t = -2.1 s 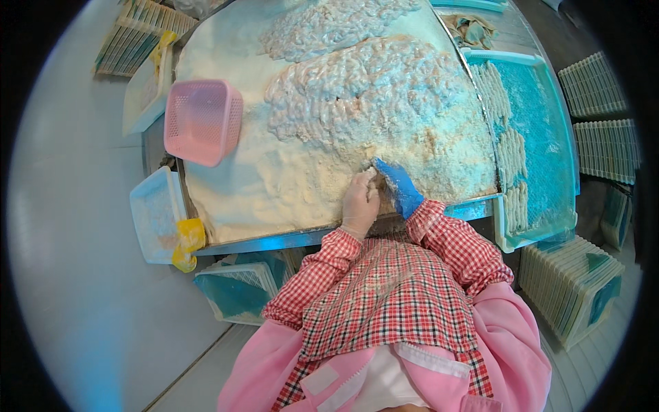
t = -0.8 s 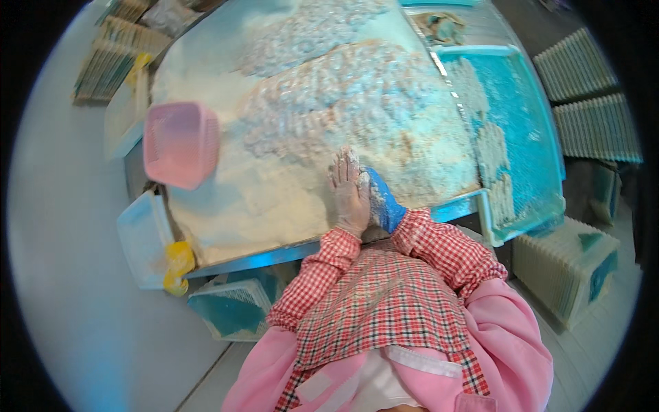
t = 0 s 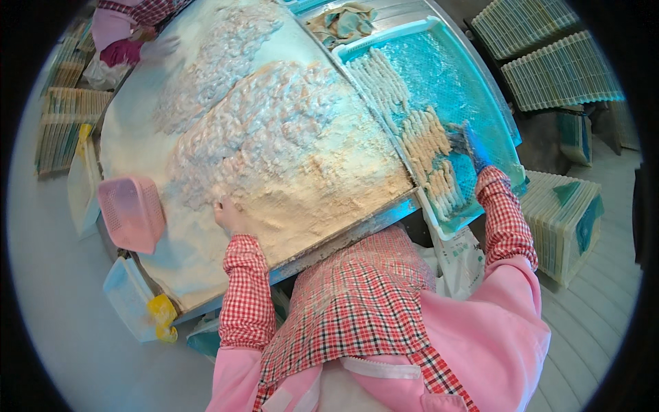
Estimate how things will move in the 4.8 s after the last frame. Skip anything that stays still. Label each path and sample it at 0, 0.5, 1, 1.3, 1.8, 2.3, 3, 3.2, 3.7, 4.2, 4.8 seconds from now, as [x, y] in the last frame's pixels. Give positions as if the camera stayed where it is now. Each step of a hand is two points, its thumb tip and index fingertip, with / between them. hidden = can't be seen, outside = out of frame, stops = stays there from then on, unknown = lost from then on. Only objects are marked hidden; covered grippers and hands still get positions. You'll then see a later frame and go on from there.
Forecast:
flour-coated meat strip: [221, 200] [240, 219] [244, 228] [240, 231] [241, 225] [247, 227] [243, 221] [257, 243] [241, 239] [273, 231] [280, 224]
left hand: [224, 196]/[229, 195] [241, 223]/[239, 223] [225, 254]/[220, 244] [240, 235]/[234, 229] [240, 227]/[235, 222] [257, 232]/[250, 219] [254, 227]/[249, 217] [260, 244]/[259, 235] [244, 243]/[241, 233] [274, 215]/[257, 192] [243, 223]/[240, 216]
right hand: [466, 120]/[453, 125] [351, 156]/[342, 128] [286, 210]/[283, 205] [312, 188]/[299, 171] [331, 178]/[325, 164] [332, 183]/[316, 158] [305, 231]/[300, 222] [307, 228]/[300, 219] [285, 215]/[275, 207] [279, 199]/[270, 194] [281, 204]/[272, 202]

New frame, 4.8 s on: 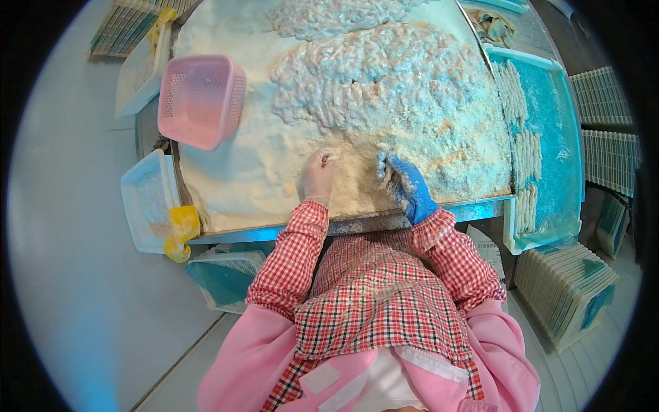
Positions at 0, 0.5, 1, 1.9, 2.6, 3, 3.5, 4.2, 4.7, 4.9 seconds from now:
flour-coated meat strip: [387, 173] [390, 168] [403, 172] [447, 199] [534, 205] [539, 210] stops
flour-coated meat strip: [319, 182] [319, 182] [319, 182] hidden [342, 177] [339, 168] [311, 180] [375, 178] [384, 167] [384, 174]
left hand: [334, 159]/[332, 151] [378, 168]/[372, 146] [417, 172]/[414, 140] [358, 168]/[356, 142] [336, 174]/[338, 160] [343, 168]/[340, 160] [321, 188]/[319, 180] [385, 166]/[380, 137] [346, 183]/[333, 160] [351, 170]/[337, 148]
right hand: [394, 154]/[380, 149] [408, 152]/[385, 148] [418, 169]/[407, 144] [467, 180]/[448, 172] [544, 191]/[541, 179] [407, 168]/[407, 150] [384, 182]/[384, 178] [382, 165]/[373, 150] [396, 155]/[379, 160] [393, 155]/[376, 156]

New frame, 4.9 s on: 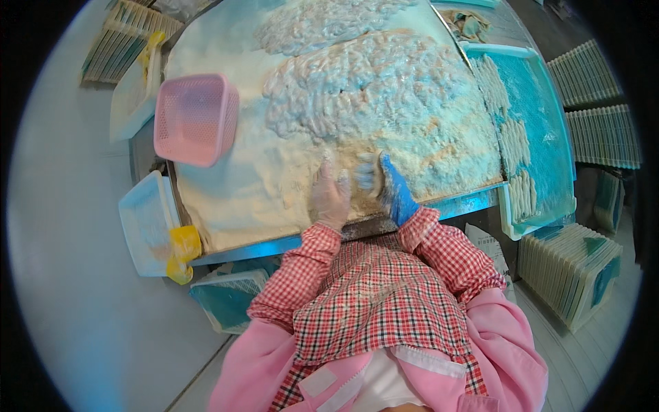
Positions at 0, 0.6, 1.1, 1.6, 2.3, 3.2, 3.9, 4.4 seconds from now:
flour-coated meat strip: [378, 177] [537, 144] [523, 140] [528, 140] stops
flour-coated meat strip: hidden hidden [327, 136] [320, 178] [375, 187] [535, 191] stops
flour-coated meat strip: hidden hidden hidden hidden hidden hidden [327, 157] [343, 157]
left hand: [346, 177]/[330, 158] [351, 177]/[339, 157] [333, 138]/[331, 138] [331, 185]/[321, 181] [370, 195]/[364, 182] [367, 168]/[351, 157] [333, 160]/[333, 158] [341, 160]/[334, 154]
right hand: [384, 158]/[369, 161] [532, 141]/[523, 140] [539, 132]/[526, 135] [483, 136]/[486, 107] [385, 181]/[381, 186] [534, 183]/[529, 178] [545, 189]/[540, 189] [386, 169]/[376, 158]

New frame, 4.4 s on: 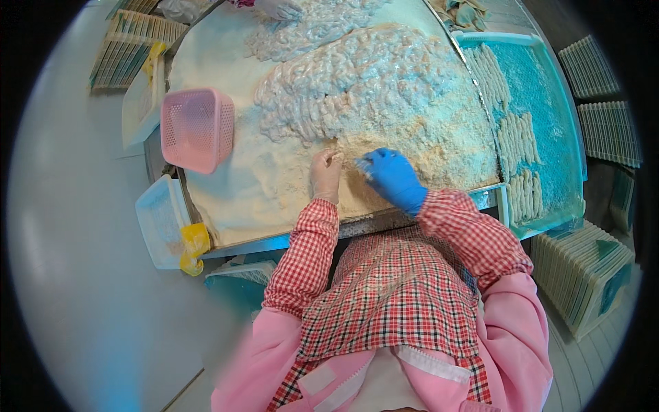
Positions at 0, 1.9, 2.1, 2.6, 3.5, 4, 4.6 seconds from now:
flour-coated meat strip: [337, 157] [376, 167] [394, 169] [394, 173] [498, 140] [536, 137] [536, 138]
flour-coated meat strip: hidden hidden hidden hidden hidden [304, 107] [347, 177]
left hand: [334, 159]/[328, 153] [382, 164]/[372, 141] [410, 174]/[406, 144] [389, 153]/[380, 124] [323, 120]/[314, 111] [304, 109]/[299, 106] [322, 176]/[320, 170]
right hand: [374, 170]/[364, 159] [389, 160]/[373, 156] [408, 162]/[395, 138] [417, 151]/[395, 147] [498, 128]/[486, 124] [550, 132]/[539, 129] [434, 154]/[433, 124]

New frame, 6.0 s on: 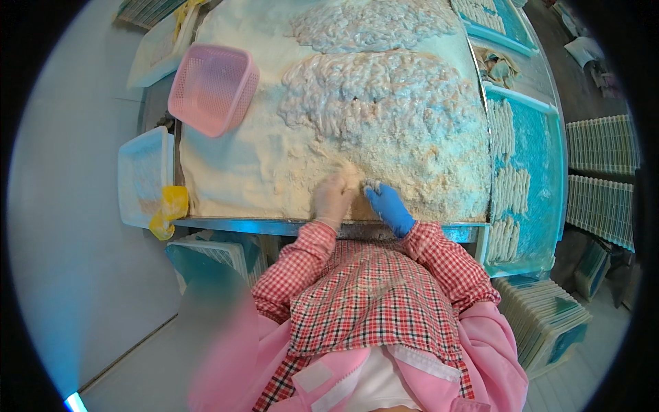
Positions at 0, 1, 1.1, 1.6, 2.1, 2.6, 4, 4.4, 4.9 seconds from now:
flour-coated meat strip: [355, 181] [523, 146] [528, 150] [515, 131] stops
flour-coated meat strip: hidden hidden hidden [323, 123] [336, 151] [340, 171] [379, 180] [381, 178] [448, 158]
left hand: [350, 191]/[345, 180] [341, 177]/[335, 156] [327, 161]/[317, 147] [330, 139]/[327, 131] [341, 180]/[332, 164] [348, 178]/[338, 162] [372, 198]/[368, 173] [386, 166]/[385, 142] [371, 195]/[380, 167]
right hand: [366, 190]/[364, 188] [525, 130]/[517, 130] [531, 130]/[523, 132] [536, 143]/[526, 143] [410, 160]/[405, 137] [418, 165]/[411, 142] [395, 161]/[379, 162] [381, 169]/[373, 155] [450, 139]/[438, 143]

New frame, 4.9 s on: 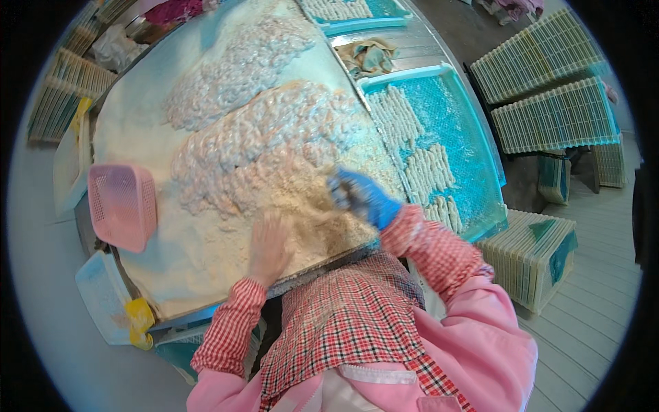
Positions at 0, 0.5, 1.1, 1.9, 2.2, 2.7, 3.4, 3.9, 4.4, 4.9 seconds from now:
flour-coated meat strip: [339, 190] [419, 103] [417, 111] stops
flour-coated meat strip: hidden hidden [247, 216] [235, 254] [228, 245] [249, 233] [289, 230] [298, 237] [315, 222] [313, 237]
left hand: [289, 248]/[285, 221] [270, 237]/[246, 227] [251, 234]/[247, 230] [228, 261]/[221, 258] [235, 252]/[228, 242] [251, 239]/[248, 231] [289, 245]/[281, 231] [299, 229]/[288, 205] [291, 238]/[283, 215] [305, 221]/[296, 199]
right hand: [335, 169]/[324, 178] [429, 89]/[417, 94] [447, 119]/[438, 123] [290, 230]/[282, 227] [310, 211]/[302, 199] [281, 246]/[275, 239] [298, 214]/[285, 221] [299, 225]/[291, 214] [321, 198]/[304, 204] [313, 217]/[293, 217]

